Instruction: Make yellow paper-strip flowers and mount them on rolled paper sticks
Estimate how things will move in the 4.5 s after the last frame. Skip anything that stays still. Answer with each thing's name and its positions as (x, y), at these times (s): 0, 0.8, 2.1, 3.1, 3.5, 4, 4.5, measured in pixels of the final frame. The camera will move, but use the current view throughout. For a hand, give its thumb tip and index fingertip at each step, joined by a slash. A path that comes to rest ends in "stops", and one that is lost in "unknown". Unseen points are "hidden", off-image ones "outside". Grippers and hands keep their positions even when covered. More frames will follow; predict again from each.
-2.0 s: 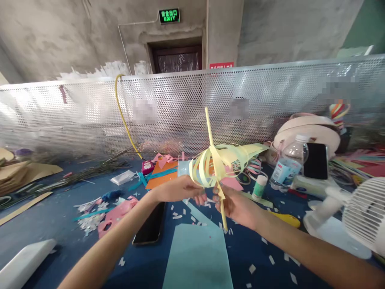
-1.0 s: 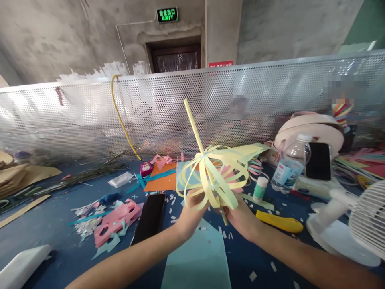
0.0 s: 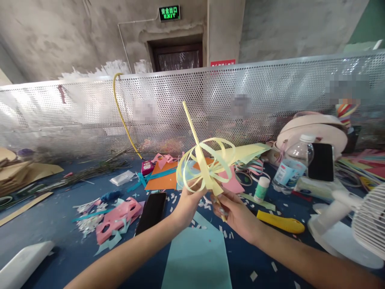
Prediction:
yellow paper-strip flower: (206, 165) (199, 164) (200, 164) (191, 166) (189, 197) (191, 205) (206, 211)
rolled yellow paper stick: (205, 166) (199, 163) (199, 161) (207, 148) (221, 200) (226, 220) (210, 209)
left hand: (212, 187)/(214, 181) (209, 181)/(211, 179) (210, 181)/(210, 179) (181, 175)/(182, 171) (176, 188)/(178, 190) (179, 195)/(181, 195) (169, 189)/(174, 188)
right hand: (217, 192)/(212, 192) (213, 199)/(207, 205) (214, 197)/(207, 202) (261, 151)/(254, 146) (214, 182)/(207, 180) (218, 215)/(209, 211) (243, 225)/(239, 225)

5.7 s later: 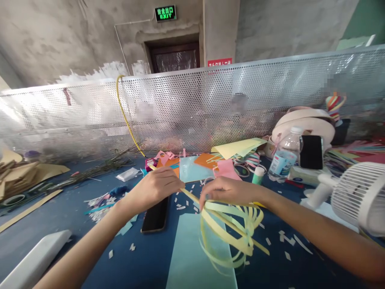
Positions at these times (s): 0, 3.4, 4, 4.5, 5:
yellow paper-strip flower: (230, 232) (221, 176) (219, 174) (212, 162) (205, 162)
rolled yellow paper stick: (205, 206) (198, 170) (193, 177) (188, 178) (190, 180)
left hand: (179, 190)/(186, 192) (204, 196)/(207, 197) (197, 193)/(199, 193) (194, 192)/(196, 192) (193, 191)/(195, 192)

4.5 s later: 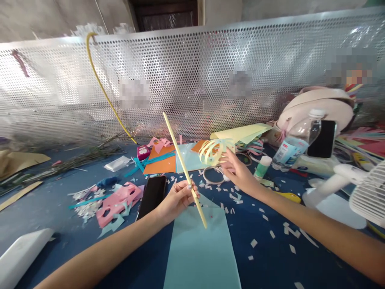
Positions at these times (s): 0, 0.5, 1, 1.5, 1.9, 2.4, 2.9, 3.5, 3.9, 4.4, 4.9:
yellow paper-strip flower: (215, 153) (209, 153) (213, 156) (210, 161) stops
rolled yellow paper stick: (185, 170) (187, 172) (186, 172) (193, 177) (193, 178) (193, 179) (193, 179) (193, 179) (193, 179) (198, 201) (202, 204)
white glue stick cap: hidden hidden hidden (244, 170) (248, 167) (268, 150) (273, 150) (267, 156) (266, 158) (263, 160) (263, 160)
left hand: (192, 186)/(194, 186) (191, 185)/(194, 186) (191, 185)/(195, 186) (196, 192)/(200, 192) (197, 194)/(200, 193) (196, 194)/(200, 193) (196, 194)/(201, 193) (196, 194)/(200, 193) (196, 194)/(200, 193) (200, 228)/(205, 232) (201, 238)/(208, 237)
right hand: (223, 168)/(222, 147) (229, 162)/(229, 158) (234, 174)/(226, 165) (247, 174)/(240, 165) (249, 170)/(243, 165) (269, 155)/(263, 146) (271, 155)/(269, 145) (266, 157)/(275, 152) (264, 161)/(262, 151) (190, 211)/(177, 200) (167, 206)/(155, 193)

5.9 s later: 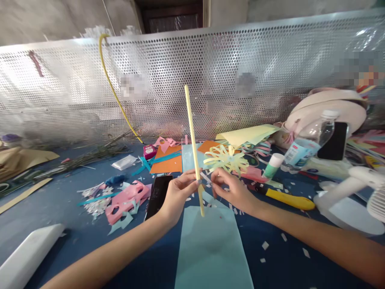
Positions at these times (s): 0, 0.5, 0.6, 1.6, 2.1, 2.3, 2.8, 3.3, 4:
rolled yellow paper stick: (195, 153) (196, 157) (195, 158) (190, 156) (199, 165) (200, 170) (216, 185) (193, 167) (156, 122)
left hand: (202, 181)/(204, 178) (204, 184)/(208, 183) (204, 184)/(208, 183) (202, 184)/(207, 179) (206, 187)/(209, 187) (206, 190)/(210, 191) (216, 213)/(221, 214) (201, 184)/(203, 184) (191, 175)/(189, 171)
right hand: (213, 184)/(215, 184) (206, 187)/(207, 191) (205, 188)/(207, 194) (208, 187)/(207, 193) (209, 186)/(212, 195) (209, 185)/(214, 195) (217, 171)/(213, 176) (210, 185)/(208, 188) (217, 169)/(214, 162)

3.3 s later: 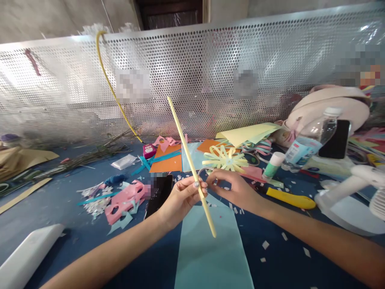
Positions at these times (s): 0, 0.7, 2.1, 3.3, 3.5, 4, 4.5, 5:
rolled yellow paper stick: (192, 167) (154, 121) (223, 226) (202, 209) (196, 219) (203, 232) (204, 226) (204, 223)
small piece of white tape: hidden hidden hidden hidden (235, 166) (221, 200) (220, 208) (219, 209)
left hand: (201, 184)/(203, 184) (190, 175)/(188, 171) (203, 194)/(212, 201) (216, 167)/(212, 168) (213, 187)/(210, 187) (225, 211)/(223, 210) (223, 208)/(223, 209) (222, 206)/(222, 207)
right hand: (209, 185)/(208, 188) (217, 169)/(214, 162) (204, 186)/(201, 178) (217, 162)/(218, 155) (232, 166)/(231, 167) (226, 198)/(225, 203) (225, 204)/(228, 210) (225, 206)/(226, 211)

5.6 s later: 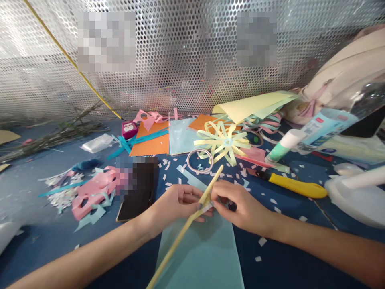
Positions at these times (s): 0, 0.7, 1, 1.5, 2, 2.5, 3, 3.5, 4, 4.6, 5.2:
small piece of white tape: (206, 208) (206, 208) (205, 209) (208, 206) (209, 195) (210, 189) (206, 189) hidden hidden hidden hidden
left hand: (211, 205)/(212, 202) (211, 206)/(212, 200) (211, 207)/(212, 200) (208, 205)/(210, 202) (204, 199)/(208, 194) (206, 195)/(209, 187) (205, 196)/(206, 191) (205, 199)/(208, 193) (205, 202)/(208, 197) (206, 204)/(211, 196) (202, 200)/(207, 196)
right hand: (215, 202)/(215, 210) (215, 202)/(217, 209) (212, 203)/(219, 206) (212, 201)/(219, 208) (212, 194)/(215, 206) (207, 197)/(208, 203) (214, 196)/(210, 196) (211, 202)/(205, 202) (211, 205)/(206, 205) (211, 205)/(208, 204) (212, 200)/(206, 205)

